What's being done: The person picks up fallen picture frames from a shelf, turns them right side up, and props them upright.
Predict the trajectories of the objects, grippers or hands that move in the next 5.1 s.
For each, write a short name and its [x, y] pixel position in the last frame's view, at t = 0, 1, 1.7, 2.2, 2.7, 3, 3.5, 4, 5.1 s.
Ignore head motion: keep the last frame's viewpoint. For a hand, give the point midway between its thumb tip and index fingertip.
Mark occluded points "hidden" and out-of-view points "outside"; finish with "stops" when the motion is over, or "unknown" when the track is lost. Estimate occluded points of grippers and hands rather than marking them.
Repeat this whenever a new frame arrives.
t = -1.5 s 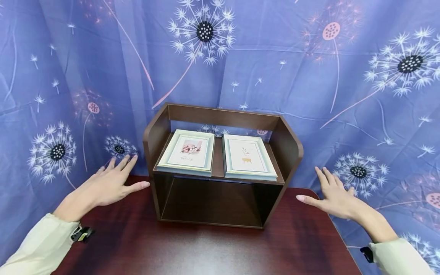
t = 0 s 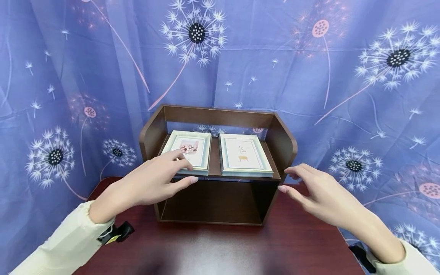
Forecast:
picture frame with potted plant print: [243, 154] [243, 154] [242, 154] [243, 154] [244, 152] [244, 148] [244, 140] [244, 129] [245, 132]
left hand: [196, 178] [226, 142] [224, 144] [225, 147] [225, 145] [223, 139] [227, 125] [226, 116] [225, 123]
right hand: [285, 182] [260, 162] [264, 164] [267, 167] [273, 169] [272, 167] [268, 157] [267, 142] [266, 147]

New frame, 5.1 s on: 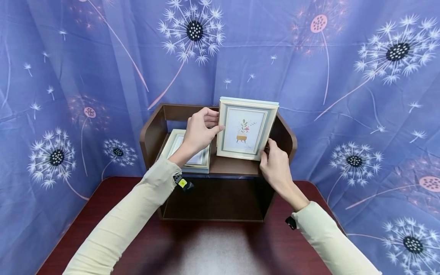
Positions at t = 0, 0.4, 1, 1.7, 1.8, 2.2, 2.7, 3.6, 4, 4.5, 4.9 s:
picture frame with potted plant print: [244, 130] [243, 130] [236, 132] [221, 128] [222, 128] [221, 129] [221, 129] [222, 134] [226, 134] [239, 139] [244, 141]
left hand: [224, 121] [224, 118] [224, 113] [228, 113] [225, 114] [218, 91] [232, 108] [232, 110] [240, 112] [265, 118] [275, 123]
right hand: [266, 144] [264, 148] [246, 160] [221, 159] [221, 159] [221, 160] [221, 160] [230, 144] [234, 142] [251, 147] [257, 150]

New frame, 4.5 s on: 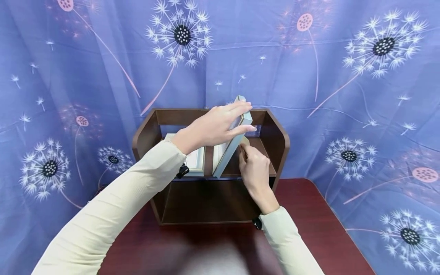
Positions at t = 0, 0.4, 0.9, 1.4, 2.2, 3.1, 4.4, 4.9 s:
picture frame with potted plant print: [231, 141] [236, 142] [236, 143] [237, 139] [236, 139] [238, 138] [244, 135] [248, 136]
left hand: [255, 118] [265, 123] [264, 114] [239, 108] [231, 125] [225, 130] [223, 141] [228, 145]
right hand: [243, 148] [250, 151] [250, 150] [265, 140] [262, 124] [269, 119] [272, 106] [274, 103]

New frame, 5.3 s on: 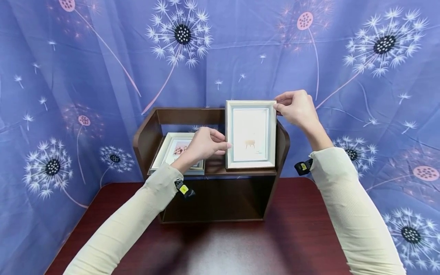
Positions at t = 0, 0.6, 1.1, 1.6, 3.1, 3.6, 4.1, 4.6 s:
picture frame with pink flower print: [181, 153] [181, 153] [181, 153] [181, 153] [183, 152] [181, 153] [181, 150] [181, 142]
left hand: [231, 143] [229, 140] [202, 135] [180, 150] [170, 160] [171, 161] [170, 165] [170, 159]
right hand: [276, 102] [276, 101] [272, 94] [237, 104] [205, 147] [204, 149] [204, 143] [206, 127]

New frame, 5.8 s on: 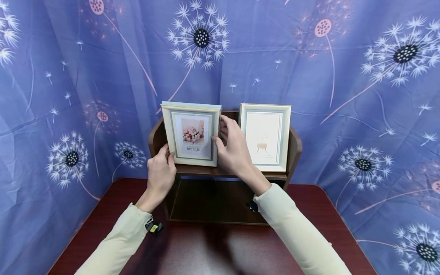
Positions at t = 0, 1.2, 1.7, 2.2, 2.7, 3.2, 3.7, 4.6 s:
picture frame with pink flower print: [192, 135] [197, 135] [197, 136] [192, 135] [181, 133] [180, 134] [179, 134] [180, 137]
left hand: [175, 148] [177, 123] [178, 109] [181, 106] [183, 105] [188, 106] [182, 94] [186, 119]
right hand: [219, 126] [222, 150] [218, 158] [206, 162] [186, 164] [180, 164] [180, 165] [193, 143]

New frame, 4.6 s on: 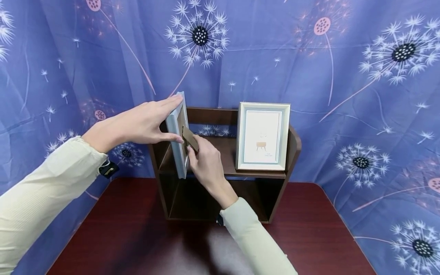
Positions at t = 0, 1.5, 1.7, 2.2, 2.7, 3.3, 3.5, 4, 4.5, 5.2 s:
picture frame with pink flower print: [179, 136] [200, 141] [203, 141] [204, 142] [204, 139] [204, 138] [204, 138] [204, 138] [203, 138] [198, 138]
left hand: [185, 118] [222, 127] [226, 130] [228, 129] [218, 110] [212, 106] [214, 104] [214, 100] [211, 103] [189, 104]
right hand: [192, 141] [216, 151] [219, 152] [219, 150] [214, 152] [193, 166] [194, 167] [195, 168] [198, 167] [212, 161]

